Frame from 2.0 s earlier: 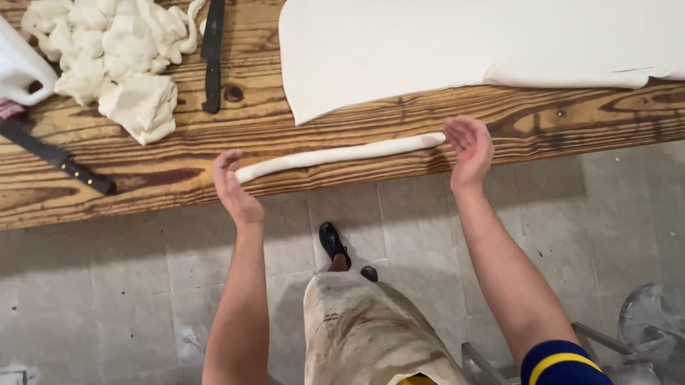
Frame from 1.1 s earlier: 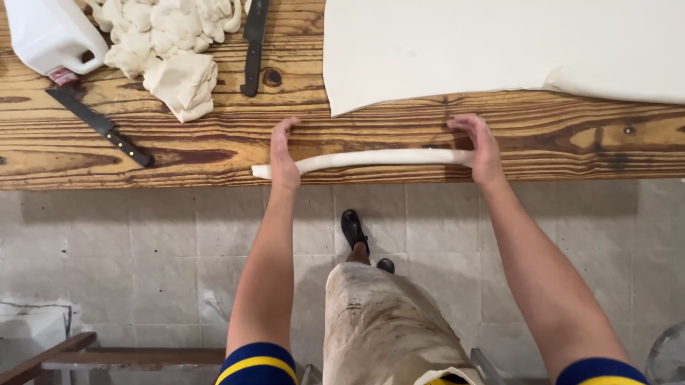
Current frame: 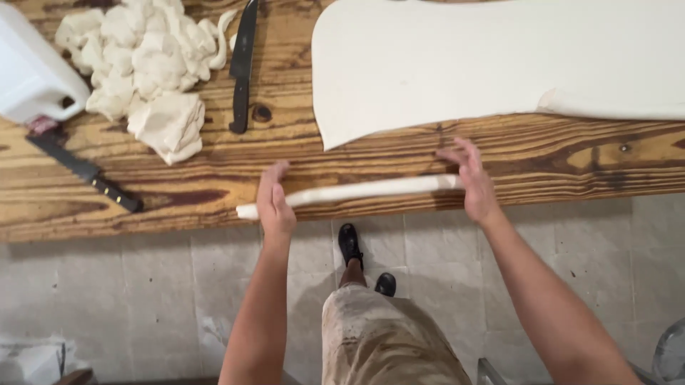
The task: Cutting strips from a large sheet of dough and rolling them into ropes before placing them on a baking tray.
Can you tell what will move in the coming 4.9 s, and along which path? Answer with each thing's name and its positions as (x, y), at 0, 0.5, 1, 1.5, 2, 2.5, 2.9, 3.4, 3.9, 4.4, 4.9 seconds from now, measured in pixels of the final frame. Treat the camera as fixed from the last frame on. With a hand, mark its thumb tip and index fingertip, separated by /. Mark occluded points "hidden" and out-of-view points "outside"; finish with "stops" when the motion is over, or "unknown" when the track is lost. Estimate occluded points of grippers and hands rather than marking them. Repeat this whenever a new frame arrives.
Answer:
dough rope: (355, 190) (352, 177) (356, 181) (352, 180) (347, 175) (351, 168) (343, 190) (345, 179) (351, 175) (350, 169) (355, 178)
left hand: (273, 188)/(288, 167) (260, 153)/(272, 131) (267, 158)/(281, 137) (265, 152)/(280, 134) (250, 159)/(270, 141) (252, 144)/(268, 124) (264, 161)/(274, 138) (272, 172)/(275, 149) (271, 149)/(270, 126) (253, 130)/(261, 111) (253, 132)/(257, 113)
right hand: (462, 166)/(452, 140) (466, 116)/(480, 86) (460, 161)/(470, 127) (475, 170)/(449, 152) (473, 152)/(458, 133) (469, 114)/(474, 91) (461, 148)/(466, 119) (464, 156)/(463, 129) (455, 146)/(453, 125) (457, 139)/(443, 126) (454, 135)/(450, 119)

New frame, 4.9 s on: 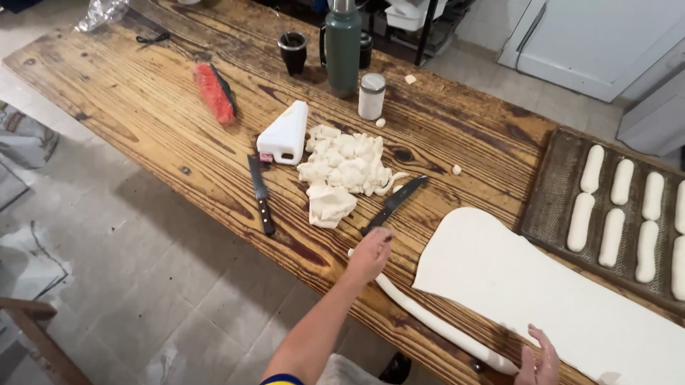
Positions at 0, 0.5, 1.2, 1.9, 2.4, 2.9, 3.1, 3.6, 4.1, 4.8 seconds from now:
dough rope: (433, 322) (438, 320) (437, 323) (437, 323) (437, 323) (428, 321) (414, 329) (433, 312) (435, 309) (410, 322)
small dough scrap: hidden hidden (335, 305) (323, 261) hidden hidden hidden hidden hidden hidden
left hand: (389, 244)/(397, 236) (347, 282)/(359, 273) (339, 286)/(341, 290) (324, 237)/(324, 240) (353, 173)/(336, 156) (496, 356)/(503, 318) outside/(478, 338) (466, 316)/(468, 283) (434, 285)/(433, 254) (375, 303)/(377, 274)
right hand: (527, 345)/(528, 332) (527, 377)/(532, 372) (483, 380)/(488, 374) (414, 370)/(424, 346) (511, 372)/(531, 358) (495, 323)/(513, 303) (473, 354)/(482, 328) (458, 312)/(467, 289) (474, 313)/(498, 302) (467, 355)/(501, 334)

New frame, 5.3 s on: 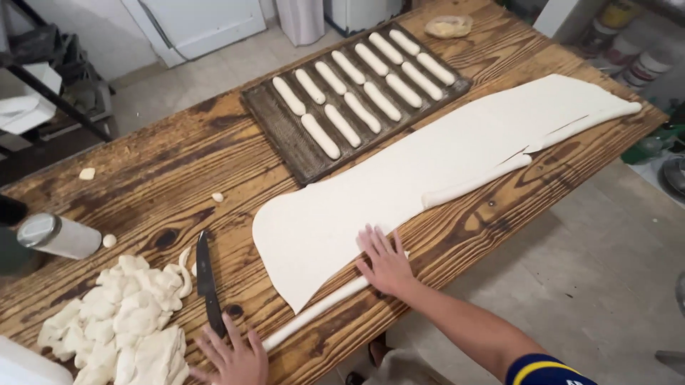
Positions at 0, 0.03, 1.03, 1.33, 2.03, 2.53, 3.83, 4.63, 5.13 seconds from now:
dough rope: (321, 307) (324, 309) (319, 313) (321, 322) (318, 331) (320, 319) (321, 330) (314, 317) (324, 316)
left hand: (257, 333)/(227, 317) (257, 338)/(229, 321) (268, 362)/(259, 340) (275, 373)/(262, 353) (246, 379)/(237, 360) (254, 384)/(242, 359) outside/(241, 362) outside/(238, 367) outside/(237, 364)
right hand: (356, 265)/(360, 236) (357, 267)/(360, 239) (364, 291)/(356, 273) (374, 306)/(366, 285) (308, 293)/(296, 286) (299, 312)/(289, 286) (304, 324)/(299, 284) (290, 294)/(290, 265) (307, 295)/(304, 266)

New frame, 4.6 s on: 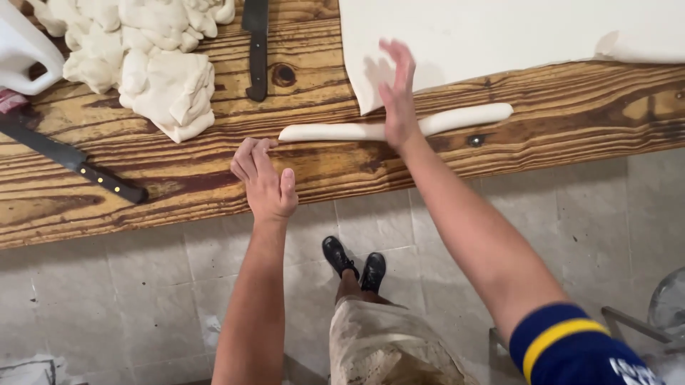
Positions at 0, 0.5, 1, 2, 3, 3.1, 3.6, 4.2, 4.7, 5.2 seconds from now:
dough rope: (394, 130) (400, 137) (401, 137) (464, 120) (503, 126) (504, 124) (503, 122) (499, 127) stops
short dough rope: hidden hidden hidden (357, 138) (317, 159) (317, 155) (310, 157) (333, 162) (347, 180) (350, 183)
left hand: (285, 171)/(275, 147) (295, 177)/(273, 144) (296, 171)/(278, 141) (403, 147)/(393, 103) (382, 173)/(382, 157) (376, 166)/(392, 149) (376, 166)/(374, 156) (318, 160)/(312, 143) (337, 186)/(328, 152) (378, 224)/(365, 177)
right hand: (380, 82)/(392, 41) (395, 97)/(405, 56) (379, 147)/(370, 117) (433, 139)/(434, 102) (463, 155)/(444, 144) (460, 148)/(445, 142) (450, 135)/(447, 129) (383, 187)/(372, 154) (367, 190)/(369, 155) (362, 198)/(364, 155)

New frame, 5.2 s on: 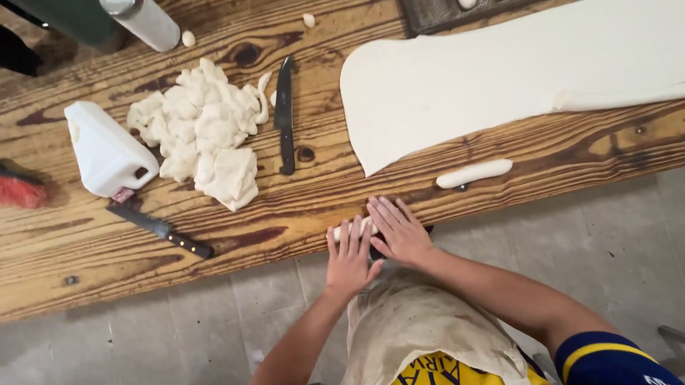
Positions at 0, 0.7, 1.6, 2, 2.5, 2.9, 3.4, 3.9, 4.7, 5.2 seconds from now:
dough rope: (474, 173) (474, 173) (474, 173) (482, 158) (484, 168) (485, 147) (477, 177) (499, 130) outside outside
short dough rope: (360, 228) (351, 199) stops
left hand: (383, 259)/(370, 223) (375, 200)/(353, 165) (456, 230)/(461, 193) (501, 188)/(481, 153) (513, 194)/(481, 158) (486, 144)/(458, 116) (473, 190)/(467, 170) (517, 148)/(502, 154) outside outside
right hand: (368, 240)/(367, 207) (361, 200)/(371, 163) (463, 218)/(473, 186) (478, 191)/(485, 151) (492, 192)/(493, 156) (493, 148)/(492, 118) (508, 179)/(495, 164) (503, 112)/(487, 111) outside outside

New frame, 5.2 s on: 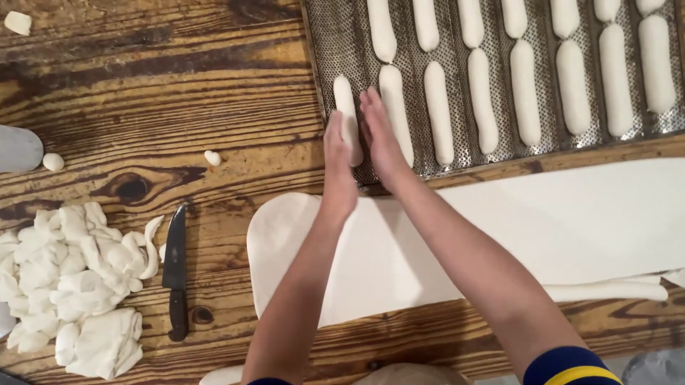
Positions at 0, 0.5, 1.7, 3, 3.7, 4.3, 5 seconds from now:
dough rope: (347, 120) (349, 123) (452, 345) (458, 368) (452, 365) (350, 124) (354, 130)
left hand: (343, 142)/(339, 115) (370, 147)/(332, 120) (455, 348)/(453, 316) (451, 368)/(442, 349) outside/(453, 376) (318, 155)/(310, 144) (342, 161)/(340, 134)
right hand: (370, 103)/(371, 88) (330, 111)/(340, 85) (445, 348)/(441, 306) outside/(471, 366) (467, 365)/(448, 329) (392, 122)/(391, 111) (386, 129)/(372, 118)

